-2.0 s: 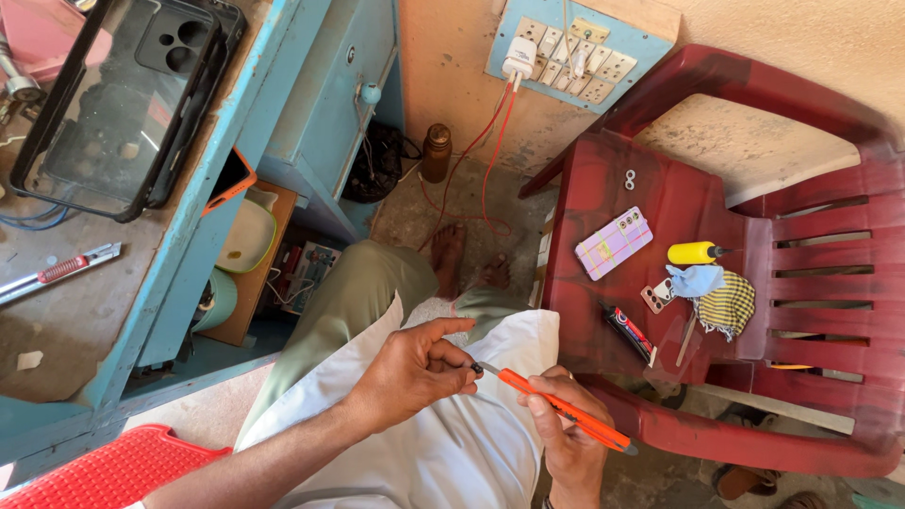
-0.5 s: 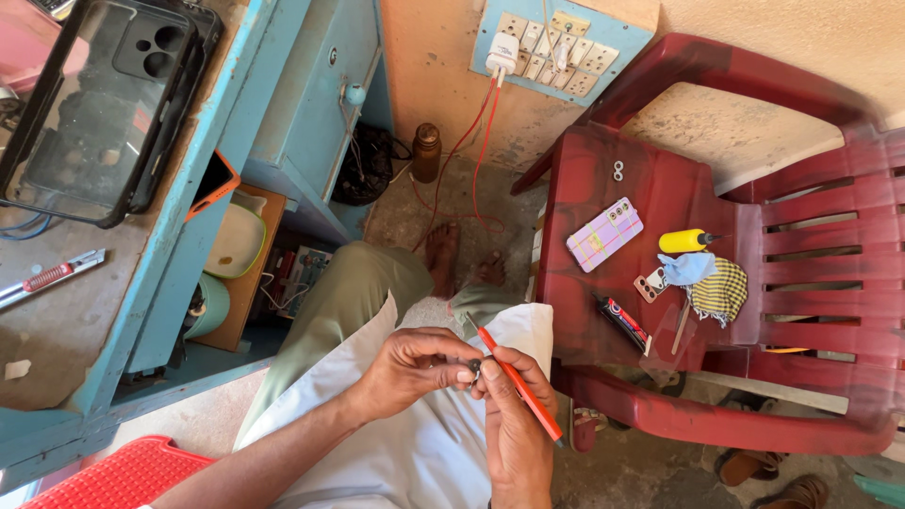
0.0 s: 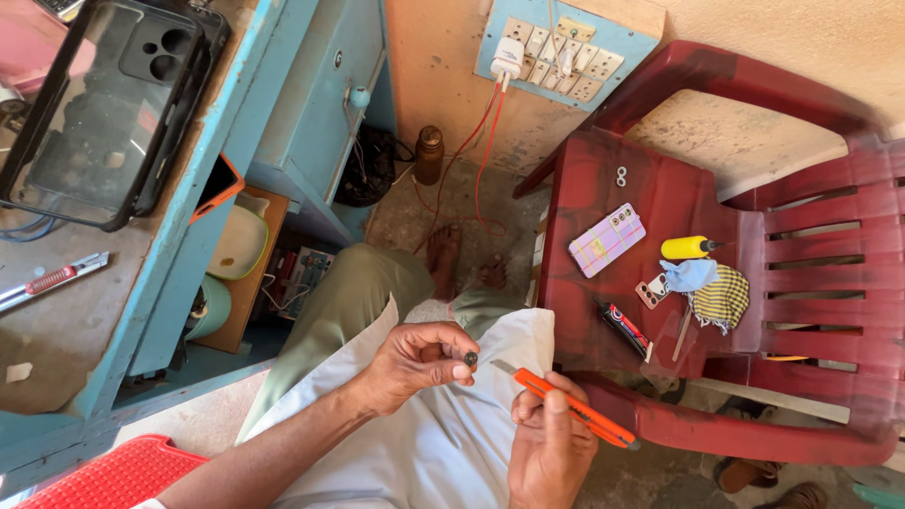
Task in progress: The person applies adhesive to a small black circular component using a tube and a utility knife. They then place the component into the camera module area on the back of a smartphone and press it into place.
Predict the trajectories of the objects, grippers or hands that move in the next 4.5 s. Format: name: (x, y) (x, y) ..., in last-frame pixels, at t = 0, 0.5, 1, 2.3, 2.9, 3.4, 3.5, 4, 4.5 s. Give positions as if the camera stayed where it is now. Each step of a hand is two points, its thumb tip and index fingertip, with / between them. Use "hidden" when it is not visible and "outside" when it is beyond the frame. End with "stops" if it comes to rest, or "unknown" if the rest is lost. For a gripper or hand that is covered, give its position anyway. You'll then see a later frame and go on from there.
orange utility knife: (568, 406) (561, 409) (560, 409) (683, 368) (591, 343) (616, 326) stops
small black circular component: (471, 358) (474, 362) (475, 361) (457, 358) (511, 334) (590, 309) (595, 311) (591, 317) (599, 340)
left hand: (461, 370)/(472, 354) (464, 372)/(476, 357) (464, 371)/(477, 356) (449, 369)/(461, 355) (504, 346)/(514, 329) (582, 326)/(592, 304) (585, 327)/(597, 306) (582, 328)/(601, 307) (589, 342)/(610, 313)
right hand: (562, 401)/(551, 379) (534, 396)/(535, 377) (531, 398)/(534, 379) (650, 367)/(660, 351) (596, 358)/(605, 357) (609, 326)/(587, 326) (603, 330)/(581, 330) (583, 330)/(590, 311) (611, 349)/(595, 333)

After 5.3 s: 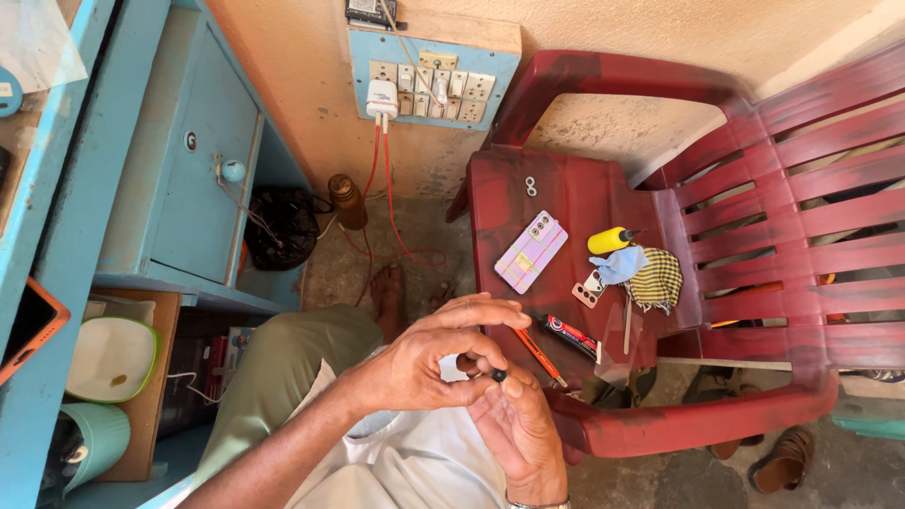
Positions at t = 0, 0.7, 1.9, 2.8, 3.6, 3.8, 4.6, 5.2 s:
small black circular component: (498, 375) hidden (579, 244) (527, 379) hidden hidden hidden hidden
lavender smartphone with rubber bands: (530, 252) (530, 252) (534, 244) (486, 395) (458, 462) (459, 465) (465, 472) (469, 478)
left hand: (487, 386)/(497, 369) (492, 370)/(501, 338) (534, 278)/(516, 226) (453, 416)/(500, 363) (414, 489)/(484, 455) (418, 487)/(485, 459) (416, 499)/(489, 477) (423, 503)/(494, 483)
right hand: (512, 387)/(489, 369) (495, 362)/(506, 342) (578, 248)/(582, 239) (528, 388)/(526, 365) (517, 471)/(499, 437) (525, 472)/(502, 441) (540, 482)/(504, 446) (546, 484)/(505, 455)

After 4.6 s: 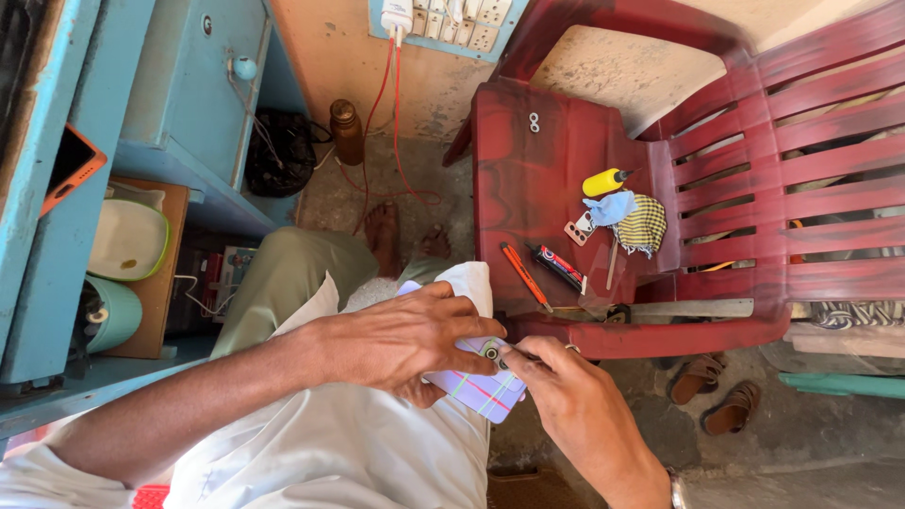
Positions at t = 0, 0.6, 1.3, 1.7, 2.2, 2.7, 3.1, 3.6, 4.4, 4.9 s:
small black circular component: hidden hidden (510, 368) (511, 366) (507, 368) (505, 371) (501, 372) (499, 370) (492, 368) (484, 356)
lavender smartphone with rubber bands: (467, 370) (469, 375) (467, 375) (467, 372) (467, 372) (470, 377) (467, 376) (462, 377) (454, 378) (448, 366)
left hand: (419, 391)/(491, 372) (427, 394)/(495, 376) (421, 394)/(491, 378) (421, 393)/(490, 376) (424, 393)/(492, 378) (434, 395)/(486, 381) (430, 395)/(481, 380) (419, 405)/(485, 378) (408, 402)/(479, 376) (415, 395)/(472, 366)
right hand: (534, 384)/(505, 349) (539, 387)/(505, 358) (527, 375)/(524, 337) (526, 377)/(525, 361) (520, 378)/(518, 360) (511, 376)/(512, 344) (507, 380)/(502, 346) (503, 368)/(500, 347) (498, 375)/(494, 344) (516, 365)/(509, 330)

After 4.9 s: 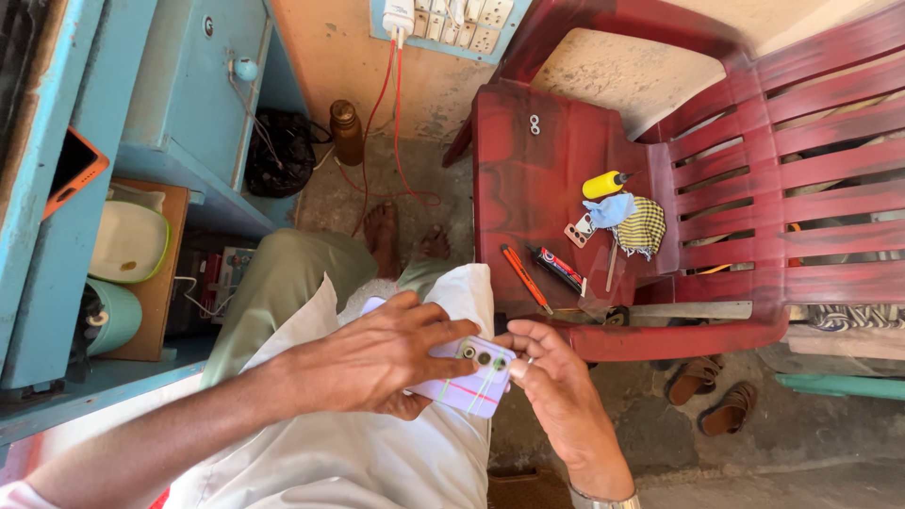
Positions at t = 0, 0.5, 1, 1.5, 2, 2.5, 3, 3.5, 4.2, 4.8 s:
small black circular component: (484, 358) (470, 343) (459, 346) (451, 346) (447, 344) (447, 344) (447, 344) (442, 345) (432, 344) (422, 336)
lavender smartphone with rubber bands: (447, 369) (438, 368) (426, 391) (426, 394) (427, 392) (427, 392) (436, 401) (438, 400) (435, 391) (429, 387)
left hand: (414, 397)/(471, 368) (424, 415)/(462, 353) (444, 351)/(457, 354) (441, 348)/(448, 356) (439, 349)/(444, 347) (433, 350)/(437, 348) (433, 345)/(444, 360) (434, 346)/(433, 364) (419, 340)/(427, 356) (414, 337)/(414, 353)
right hand: (515, 367)/(508, 331) (492, 361)/(486, 330) (482, 347)/(475, 319) (469, 344)/(462, 315) (453, 350)/(455, 316) (453, 346)/(455, 322) (466, 340)/(466, 310) (457, 342)/(458, 315) (442, 349)/(461, 310) (451, 346)/(472, 302)

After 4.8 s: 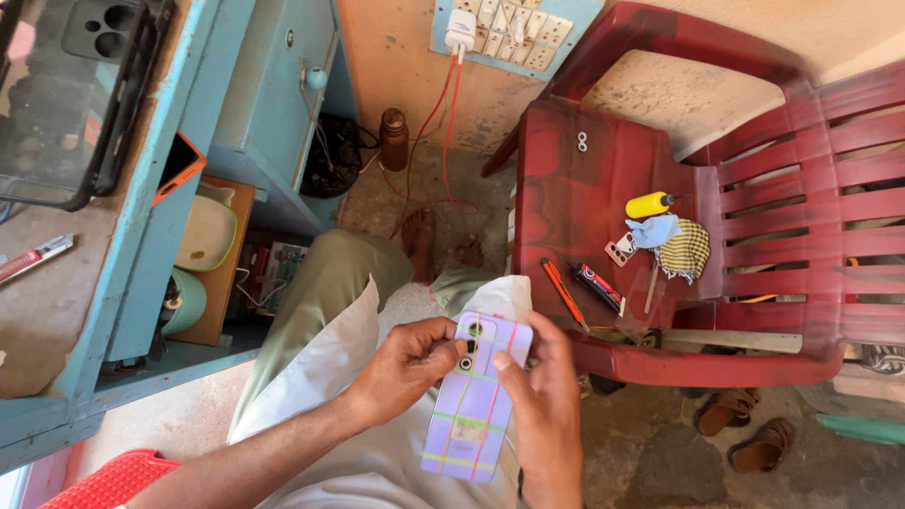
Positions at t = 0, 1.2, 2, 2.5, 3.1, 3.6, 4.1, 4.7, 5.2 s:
lavender smartphone with rubber bands: (475, 397) (477, 379) (473, 391) (472, 393) (470, 392) (470, 393) (470, 392) (472, 398) (449, 447)
left hand: (462, 346)/(460, 362) (450, 337)/(465, 339) (450, 340)/(464, 348) (437, 339)/(456, 351) (455, 344)/(462, 351) (450, 347)/(465, 357) (458, 370)/(476, 343) (422, 354)/(450, 338) (438, 363)/(452, 357)
right hand: (501, 359)/(522, 316) (491, 367)/(511, 332) (487, 375)/(508, 334) (485, 377)/(510, 336) (482, 379)/(507, 340) (486, 380)/(507, 339) (487, 376)/(510, 338) (505, 409)/(484, 376) (500, 460)/(430, 423)

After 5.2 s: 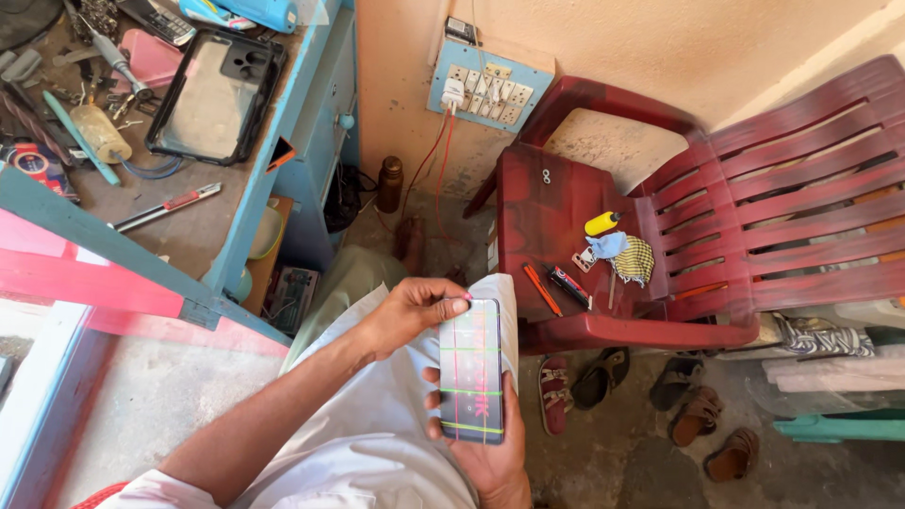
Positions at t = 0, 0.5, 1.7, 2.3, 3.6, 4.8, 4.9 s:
lavender smartphone with rubber bands: (471, 370) (474, 359) (485, 335) (485, 336) (483, 331) (468, 333) (459, 320)
left hand: (461, 307)/(470, 308) (472, 295)/(477, 302) (468, 360)/(477, 296) (467, 362)/(475, 296) (452, 348)/(470, 287) (450, 303)/(459, 277) (433, 283)/(457, 274)
right hand: (510, 375)/(456, 355) (514, 360)/(455, 340) (515, 344)/(482, 324) (515, 343)/(474, 321) (513, 341)/(480, 322) (474, 348)/(477, 320) (451, 356)/(474, 322)

